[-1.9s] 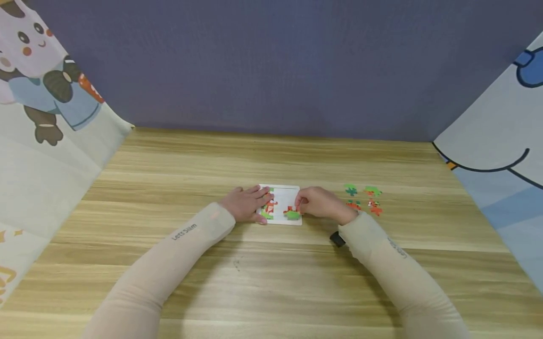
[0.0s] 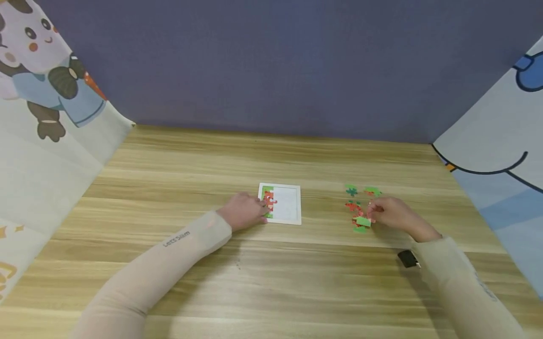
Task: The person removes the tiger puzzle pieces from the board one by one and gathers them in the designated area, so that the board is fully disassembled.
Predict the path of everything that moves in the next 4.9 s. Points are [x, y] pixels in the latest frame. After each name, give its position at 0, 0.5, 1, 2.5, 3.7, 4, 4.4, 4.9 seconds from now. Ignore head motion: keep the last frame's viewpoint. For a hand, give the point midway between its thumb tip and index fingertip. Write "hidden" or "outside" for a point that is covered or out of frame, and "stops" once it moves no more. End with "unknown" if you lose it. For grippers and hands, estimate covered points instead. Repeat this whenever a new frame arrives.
green and orange puzzle piece: [363, 220] [377, 222] [385, 225] [381, 228] stops
right hand: [373, 217] [387, 219] [394, 222] [383, 216] [294, 196] [283, 195] [279, 197] [278, 196]

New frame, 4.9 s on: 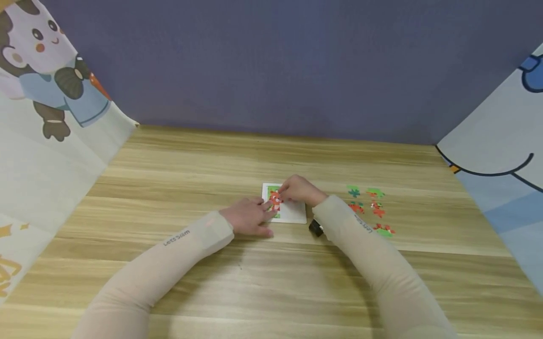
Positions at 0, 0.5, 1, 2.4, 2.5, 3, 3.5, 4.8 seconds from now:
green corner puzzle piece with orange ear: [274, 190] [273, 189] [271, 188] [293, 181] [297, 181] [324, 181] [349, 185] [376, 188]
right hand: [281, 197] [280, 196] [277, 194] [295, 177] [299, 177] [327, 177] [352, 179] [380, 184]

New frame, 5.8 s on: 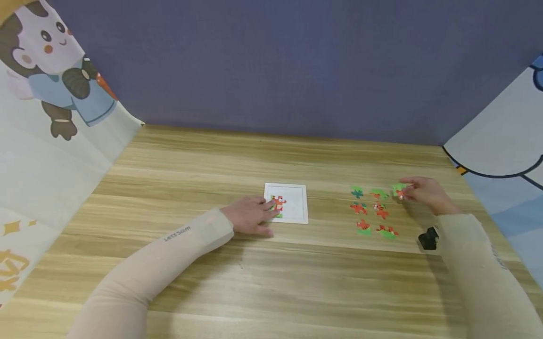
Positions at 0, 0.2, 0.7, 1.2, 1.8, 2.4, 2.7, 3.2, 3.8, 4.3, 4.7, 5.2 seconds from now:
left hand: [278, 224] [278, 224] [278, 223] [276, 222] [276, 231] [276, 238] stops
right hand: [408, 187] [411, 189] [411, 192] [408, 192] [404, 189] [351, 185] [323, 191] [294, 197] [284, 200] stops

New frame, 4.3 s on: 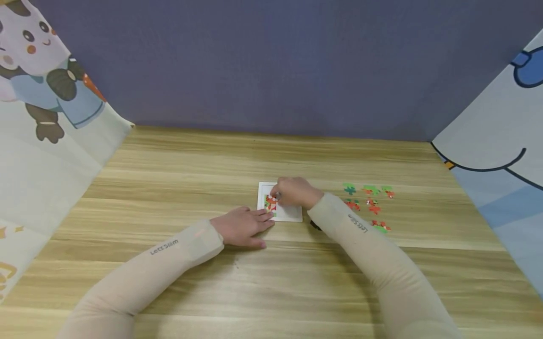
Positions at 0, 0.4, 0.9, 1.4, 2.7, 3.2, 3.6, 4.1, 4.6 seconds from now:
orange, white and green puzzle piece: [271, 200] [271, 200] [270, 199] [272, 199] [308, 199] [327, 199] [342, 199] [361, 197] [375, 197]
right hand: [278, 200] [277, 199] [276, 198] [278, 197] [311, 193] [332, 195] [347, 194] [367, 194] [385, 192]

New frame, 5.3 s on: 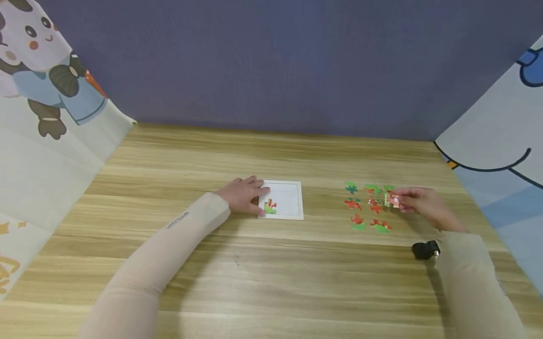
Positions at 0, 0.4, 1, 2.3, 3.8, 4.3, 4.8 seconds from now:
right hand: [399, 199] [400, 202] [402, 203] [402, 209] [317, 191] [287, 199] [277, 204]

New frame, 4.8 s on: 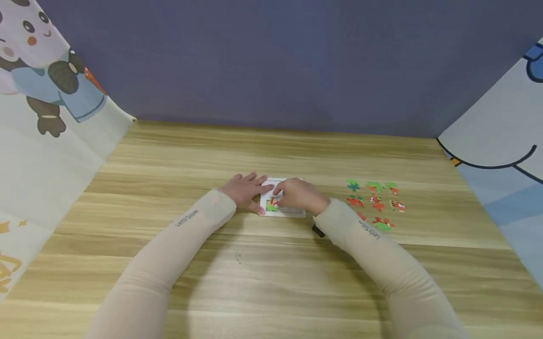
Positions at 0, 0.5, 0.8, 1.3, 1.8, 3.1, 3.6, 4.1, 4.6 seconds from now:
green corner puzzle piece with orange tab: [271, 204] [272, 205] [272, 205] [271, 204] [271, 204] [307, 204] [330, 207] [356, 208] hidden
right hand: [278, 202] [278, 205] [277, 205] [276, 204] [274, 201] [309, 200] [332, 201] [360, 204] unknown

